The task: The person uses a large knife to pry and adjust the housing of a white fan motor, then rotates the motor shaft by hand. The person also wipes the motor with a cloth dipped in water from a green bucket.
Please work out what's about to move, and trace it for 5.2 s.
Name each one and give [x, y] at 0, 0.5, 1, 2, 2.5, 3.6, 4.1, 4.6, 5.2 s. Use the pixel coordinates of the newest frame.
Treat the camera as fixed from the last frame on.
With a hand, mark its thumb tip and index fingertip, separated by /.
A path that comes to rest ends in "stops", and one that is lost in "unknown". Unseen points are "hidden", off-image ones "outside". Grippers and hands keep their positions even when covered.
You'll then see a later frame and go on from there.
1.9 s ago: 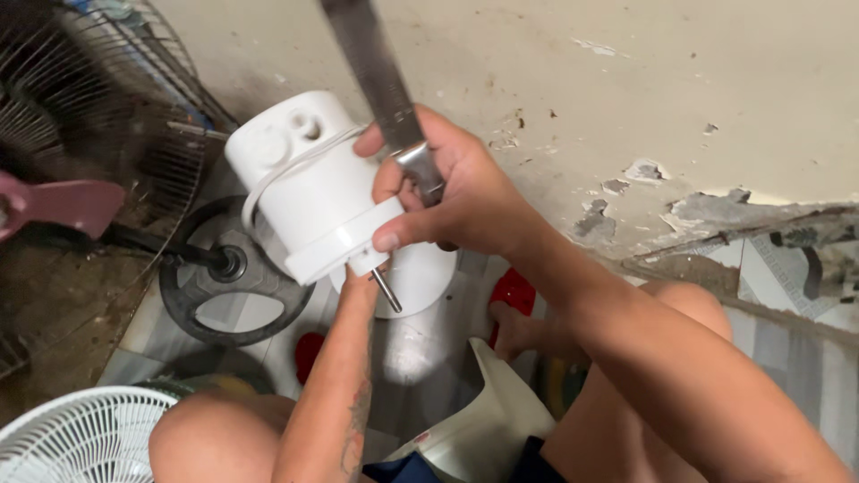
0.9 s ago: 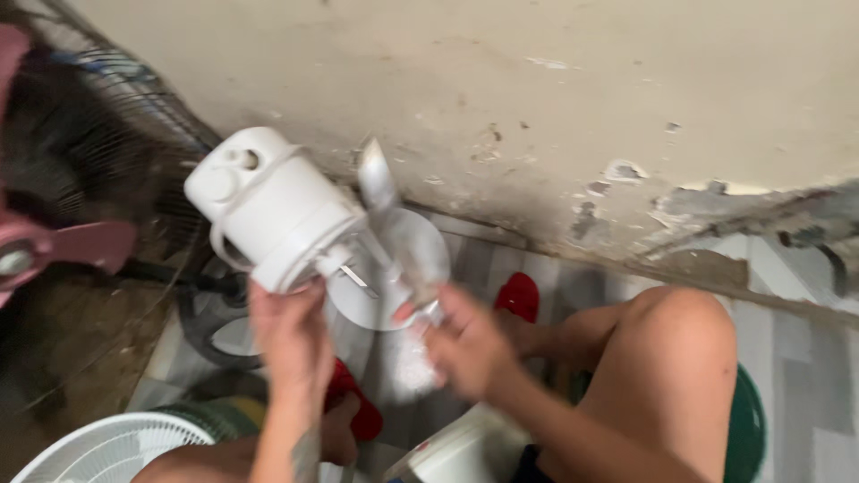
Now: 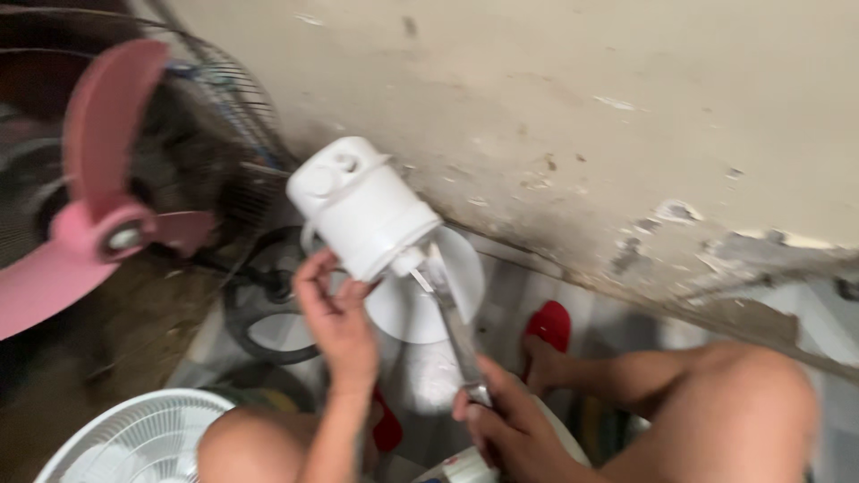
large knife: [459, 342] [491, 333] [521, 235] [481, 222] [494, 335] [478, 320] [497, 299] [484, 297] [495, 281]
white fan motor on stand: [364, 209] [356, 207] [364, 211] [361, 212] [351, 205] [354, 188] [351, 181] [356, 186] [358, 187]
left hand: [357, 276]/[329, 255] [370, 281]/[342, 252] [356, 285]/[344, 259] [362, 281]/[336, 256] [369, 251]/[343, 242] [378, 245]/[359, 212] [378, 238]/[354, 210] [379, 237]/[287, 135] [376, 227]/[290, 133]
right hand: [465, 410]/[457, 376] [501, 386]/[493, 327] [533, 322]/[519, 285] [515, 268]/[504, 260] [523, 383]/[504, 334] [506, 374]/[488, 327] [538, 352]/[512, 306] [516, 358]/[503, 286] [518, 318]/[551, 240]

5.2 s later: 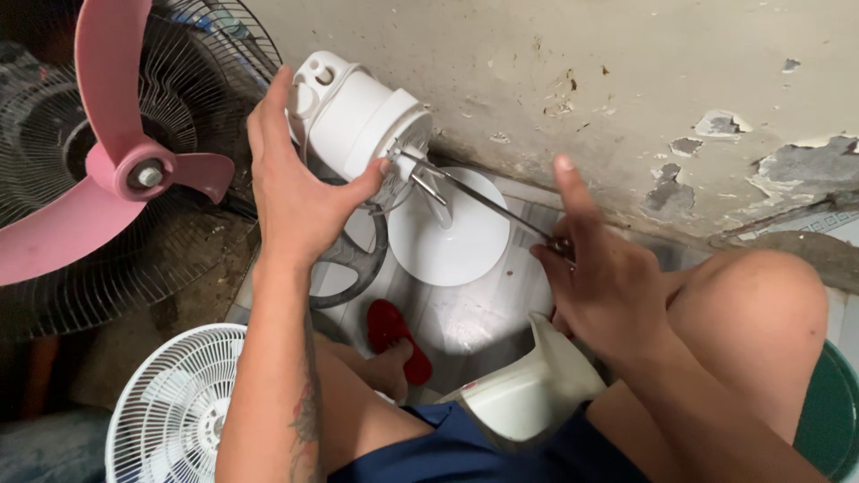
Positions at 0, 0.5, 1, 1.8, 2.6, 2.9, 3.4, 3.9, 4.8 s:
large knife: [505, 213] [501, 215] [551, 221] [374, 59] [474, 95] [475, 104] [458, 97] [455, 117] [451, 113]
white fan motor on stand: [360, 125] [364, 127] [339, 133] [349, 145] [363, 151] [354, 154] [358, 156] [358, 145] [369, 133]
left hand: [382, 167]/[284, 69] [384, 171]/[289, 77] [373, 184]/[243, 89] [343, 118]/[293, 84] [347, 125]/[276, 117] [341, 131]/[283, 122] [343, 132]/[281, 130] [319, 195]/[293, 185] [372, 194]/[369, 200]
right hand: [533, 252]/[562, 162] [529, 252]/[540, 231] [563, 272]/[569, 248] [396, 173]/[384, 150] [440, 182]/[437, 142] [420, 188]/[419, 146] [415, 190]/[426, 160] [423, 183]/[425, 159] [428, 163]/[437, 178]

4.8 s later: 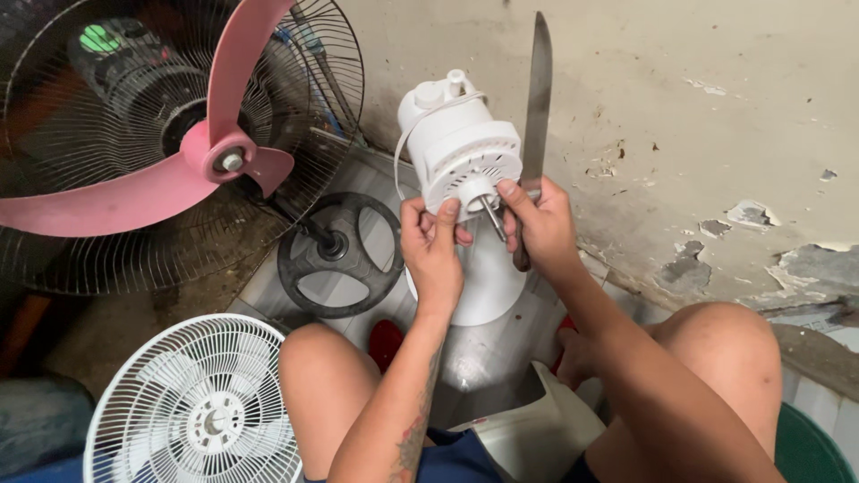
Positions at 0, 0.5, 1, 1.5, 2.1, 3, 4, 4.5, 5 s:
large knife: [534, 141] [531, 118] [538, 119] [532, 122] [565, 134] [541, 268] [548, 281] [566, 278] [576, 277]
white fan motor on stand: [460, 145] [461, 132] [456, 118] [452, 118] [455, 114] stops
left hand: [451, 200]/[443, 205] [448, 172]/[443, 186] [472, 189]/[424, 170] [476, 190]/[413, 140] [458, 180]/[416, 144] [499, 203]/[514, 193] [497, 203]/[508, 192] [488, 197]/[505, 182] [519, 212]/[507, 188]
right hand: [505, 181]/[506, 196] [502, 155]/[502, 173] [509, 145]/[510, 161] [501, 150]/[508, 156] [527, 183]/[536, 154] [561, 325]/[547, 306] [577, 332]/[558, 294] [615, 328]/[586, 296] [604, 337]/[607, 295]

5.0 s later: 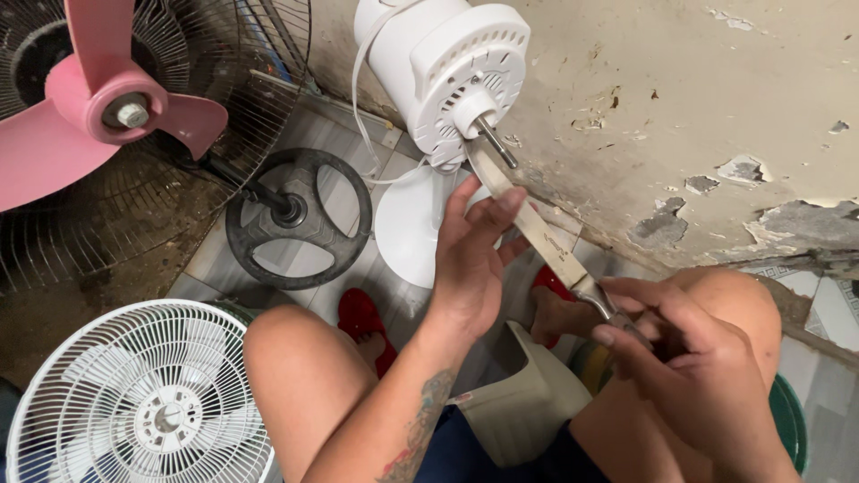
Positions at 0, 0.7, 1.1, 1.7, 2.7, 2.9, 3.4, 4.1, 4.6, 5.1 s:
large knife: [570, 271] [582, 265] [578, 267] [581, 266] [580, 271] [584, 273] [589, 273] [609, 288] [653, 238] [633, 203]
left hand: [511, 198]/[492, 170] [515, 203]/[484, 198] [524, 204]/[510, 190] [504, 205]/[510, 181] [540, 208]/[502, 199] [548, 211]/[519, 204] [568, 239]/[553, 217] [580, 274]/[573, 259] [448, 214]/[447, 197] [448, 166]/[395, 93]
right hand: [603, 338]/[604, 290] [626, 347]/[662, 307] [630, 362]/[647, 358] [656, 337]/[651, 309] [631, 357]/[668, 344] [631, 360]/[666, 350] [618, 370]/[641, 315] [653, 340]/[654, 306] [713, 272]/[717, 246] [684, 229]/[687, 203]

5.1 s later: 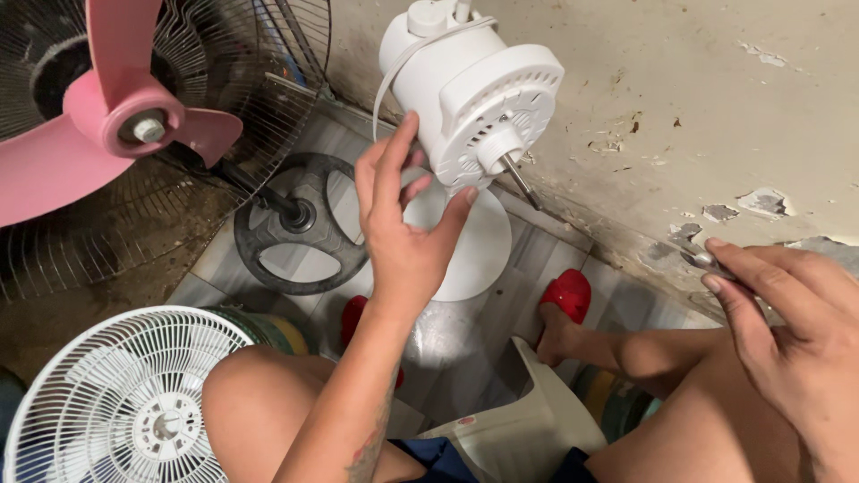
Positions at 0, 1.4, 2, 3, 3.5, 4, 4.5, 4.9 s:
large knife: [658, 241] [606, 253] [670, 202] [600, 134] [570, 166] [581, 173] [573, 172] [617, 170]
white fan motor on stand: [470, 90] [464, 79] [456, 84] [468, 99] [459, 93] [469, 104] [481, 104] [508, 126]
left hand: [465, 193]/[414, 119] [480, 156]/[384, 58] [454, 181]/[427, 157] [464, 188]/[451, 156] [449, 172]/[442, 146] [473, 188]/[450, 119] [478, 190]/[455, 123] [489, 209]/[472, 163]
right hand: [711, 273]/[717, 248] [632, 304]/[644, 277] [586, 273]/[584, 268] [515, 178]/[514, 178] [496, 188]/[494, 174] [512, 183]/[514, 178] [513, 183]/[517, 186] [535, 208]/[534, 210]

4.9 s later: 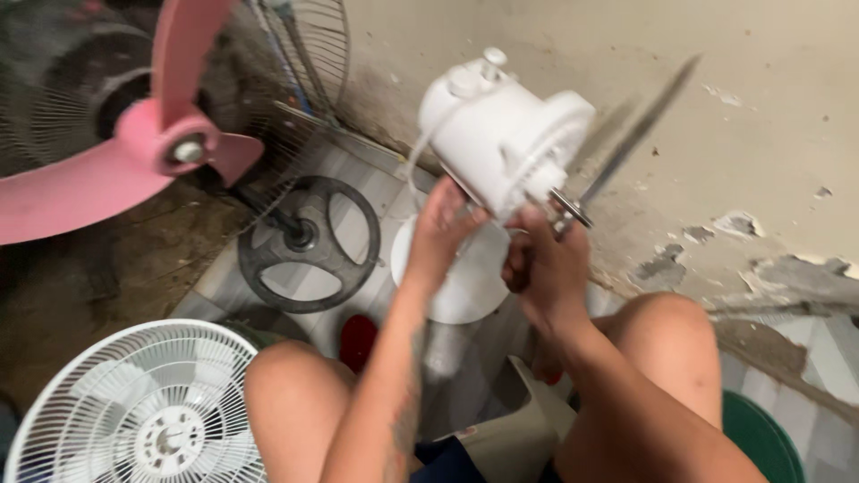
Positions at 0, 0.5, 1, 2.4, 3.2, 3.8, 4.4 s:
large knife: [600, 174] [516, 304] [273, 409] [178, 385] stops
white fan motor on stand: [503, 134] [429, 250] [429, 250] [425, 109] [487, 57] [500, 57] [468, 88]
left hand: [485, 210]/[468, 169] [479, 396]/[477, 359] outside [436, 219]/[407, 146] [465, 174]/[437, 154] [463, 169]/[438, 149] [461, 194]/[436, 184]
right hand: [527, 208]/[526, 211] [493, 375]/[478, 343] outside [471, 221]/[541, 107] [511, 161]/[523, 125] [514, 157]/[528, 124] [500, 178]/[503, 155]

